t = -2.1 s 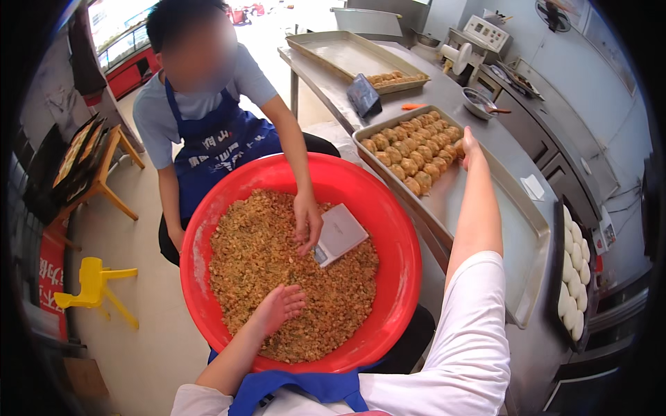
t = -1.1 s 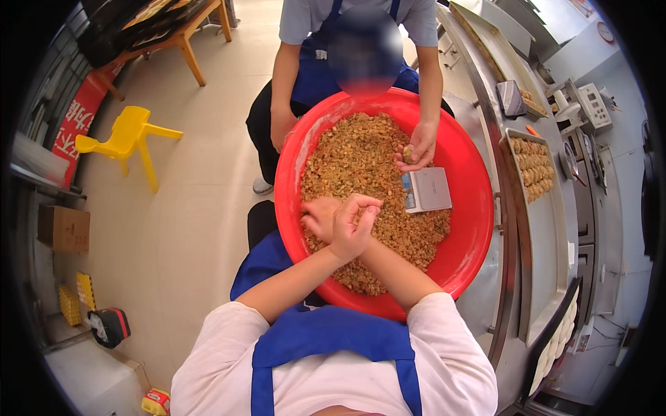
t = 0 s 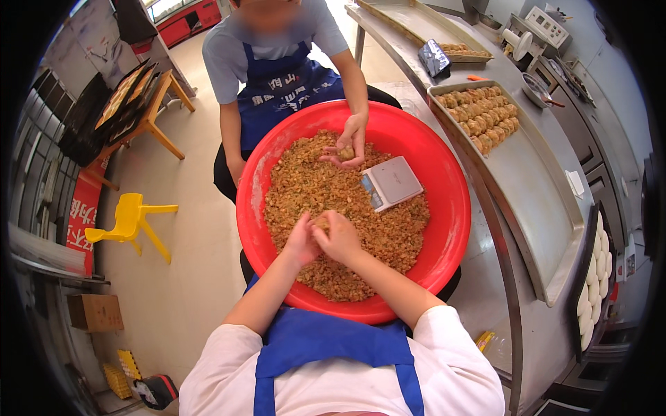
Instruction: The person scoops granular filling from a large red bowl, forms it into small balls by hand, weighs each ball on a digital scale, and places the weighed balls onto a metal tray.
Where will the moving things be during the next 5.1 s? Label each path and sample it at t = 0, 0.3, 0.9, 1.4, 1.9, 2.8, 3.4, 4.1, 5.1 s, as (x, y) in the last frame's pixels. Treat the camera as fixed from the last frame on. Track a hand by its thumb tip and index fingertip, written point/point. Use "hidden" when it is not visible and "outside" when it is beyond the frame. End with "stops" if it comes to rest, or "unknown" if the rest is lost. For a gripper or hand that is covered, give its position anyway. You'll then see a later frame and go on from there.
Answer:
ball of granular filling: (322, 224) (307, 230) hidden hidden (315, 229) (321, 224) (325, 219) hidden hidden
left hand: (311, 214)/(322, 215) (300, 213)/(317, 212) (317, 214)/(351, 229) (309, 211)/(327, 212) (300, 209)/(312, 214) (307, 207)/(314, 219) (313, 211)/(345, 222) (298, 204)/(303, 213) (338, 218)/(349, 222)
right hand: (316, 229)/(323, 221) (305, 235)/(305, 218) (321, 218)/(332, 225) (308, 229)/(310, 211) (331, 215)/(329, 213) (310, 232)/(310, 227) (325, 214)/(330, 219) (326, 219)/(324, 216) (395, 172)/(399, 171)

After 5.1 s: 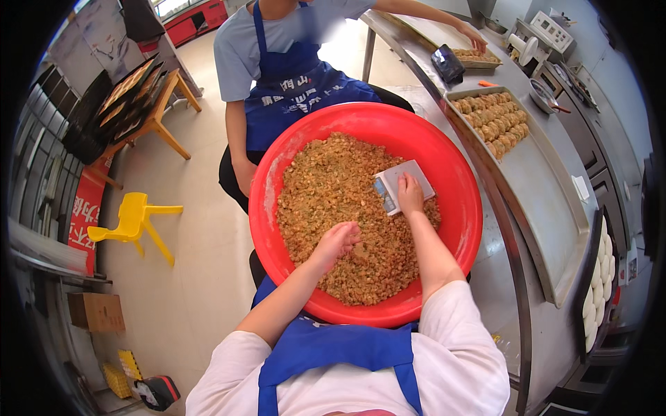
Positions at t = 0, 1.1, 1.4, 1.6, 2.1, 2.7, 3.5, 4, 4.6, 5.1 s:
ball of granular filling: hidden (398, 186) (388, 188) (379, 198) (349, 232) (346, 232) (343, 233) (339, 231) (334, 227) (332, 237)
left hand: (346, 222)/(356, 225) (356, 248)/(355, 241) (349, 236)/(348, 231) (358, 248)/(355, 246) (330, 223)/(331, 212) (333, 225)/(339, 217) (341, 226)/(345, 218) (324, 214)/(351, 223) (324, 214)/(357, 224) (324, 215)/(336, 218)
right hand: (400, 176)/(404, 174) (371, 203)/(373, 193) (385, 189)/(388, 181) (352, 213)/(350, 204) (345, 238)/(343, 226) (350, 223)/(353, 223) (346, 230)/(350, 230) (330, 236)/(330, 226) (341, 230)/(338, 217) (340, 227)/(340, 222)

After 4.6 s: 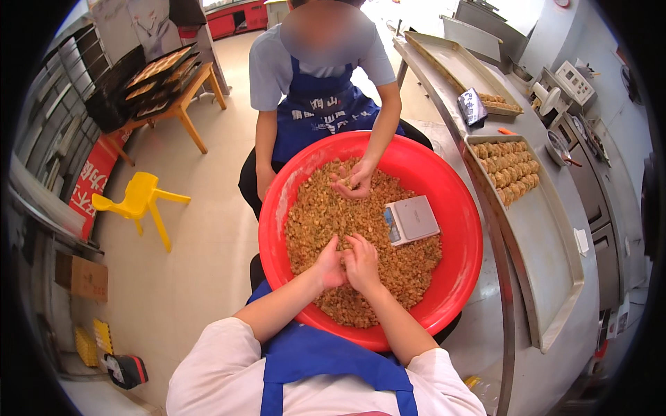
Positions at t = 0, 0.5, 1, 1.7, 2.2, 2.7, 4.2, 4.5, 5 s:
ball of granular filling: (344, 248) (341, 256) (341, 251) (416, 221) (416, 221) (417, 214) hidden (364, 252) hidden
left hand: (337, 233)/(366, 249) (336, 234)/(347, 239) (329, 229)/(346, 243) (362, 282)/(364, 260) (351, 288)/(356, 283) (364, 265)/(364, 262) (340, 226)/(370, 244) (339, 230)/(376, 249) (343, 233)/(378, 257)
right hand: (351, 251)/(350, 239) (351, 248)/(351, 244) (354, 248)/(358, 241) (376, 243)/(376, 237) (366, 263)/(368, 259) (408, 221)/(411, 209) (356, 246)/(359, 235) (355, 246)/(358, 244) (440, 170)/(442, 179)

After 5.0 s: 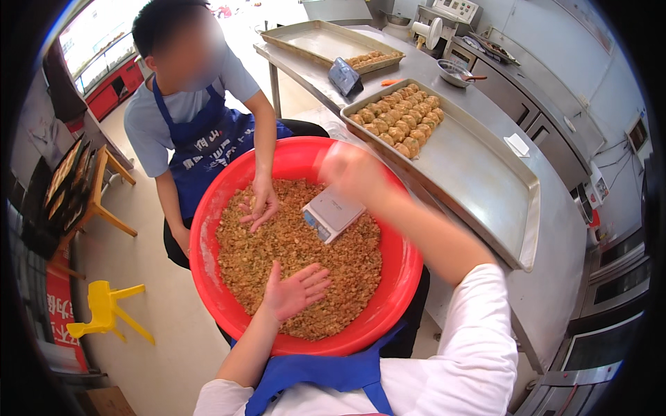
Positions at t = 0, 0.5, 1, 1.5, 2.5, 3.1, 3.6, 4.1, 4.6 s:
left hand: (274, 258)/(319, 263) (273, 261)/(307, 263) (266, 257)/(290, 254) (274, 255)/(281, 250) (269, 260)/(295, 258) (269, 259)/(287, 253) (273, 258)/(301, 258) (261, 257)/(272, 267) (272, 256)/(304, 257)
right hand: (333, 158)/(341, 164) (457, 93)/(452, 109) (379, 72)/(383, 72) (302, 299)/(309, 286) (290, 261)/(289, 258) (274, 281)/(269, 264) (283, 266)/(287, 263) (275, 281)/(272, 276) (285, 260)/(291, 261)

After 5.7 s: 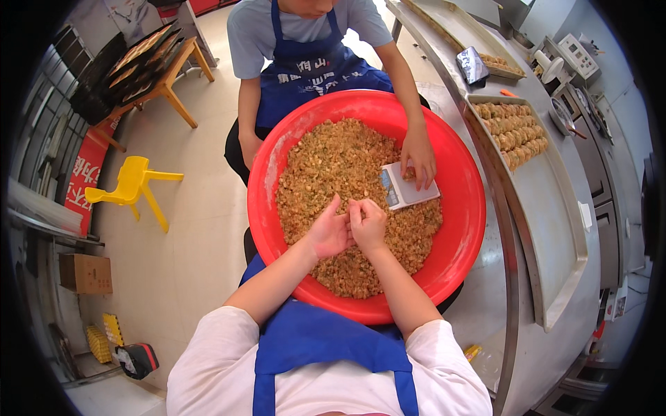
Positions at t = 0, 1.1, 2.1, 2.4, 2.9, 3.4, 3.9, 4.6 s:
ball of granular filling: hidden hidden hidden (397, 186) (373, 199) (342, 215) hidden hidden
left hand: (336, 194)/(368, 214) (357, 206)/(365, 216) (362, 233)/(360, 233) (347, 209)/(354, 212) (340, 196)/(368, 207) (334, 193)/(351, 202) (336, 193)/(336, 208) (345, 193)/(367, 204)
right hand: (350, 204)/(353, 210) (414, 173)/(415, 170) (389, 189)/(393, 179) (392, 187)/(397, 176) (340, 219)/(340, 213) (346, 216)/(346, 208) (340, 220)/(341, 218) (350, 206)/(352, 198)

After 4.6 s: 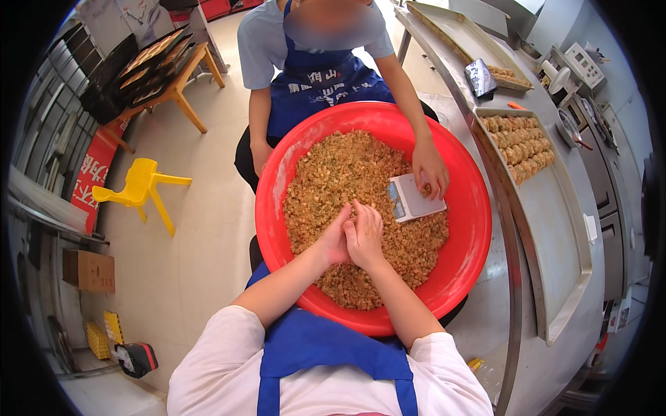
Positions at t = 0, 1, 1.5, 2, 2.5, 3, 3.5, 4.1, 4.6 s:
ball of granular filling: hidden hidden hidden (414, 195) (415, 195) (384, 202) (379, 214) (366, 230) (372, 224)
left hand: (350, 204)/(372, 215) (335, 205)/(366, 217) (373, 244)/(370, 229) (355, 266)/(363, 258) (369, 247)/(369, 243) (368, 231)/(370, 229) (362, 220)/(367, 218) (358, 227)/(364, 215) (342, 207)/(360, 216)
right hand: (355, 217)/(357, 210) (356, 218)/(361, 221) (415, 186)/(412, 184) (444, 195)/(439, 194) (410, 200)/(416, 186) (380, 201)/(383, 190) (378, 211)/(377, 203) (363, 230)/(367, 229) (363, 219)/(366, 213)

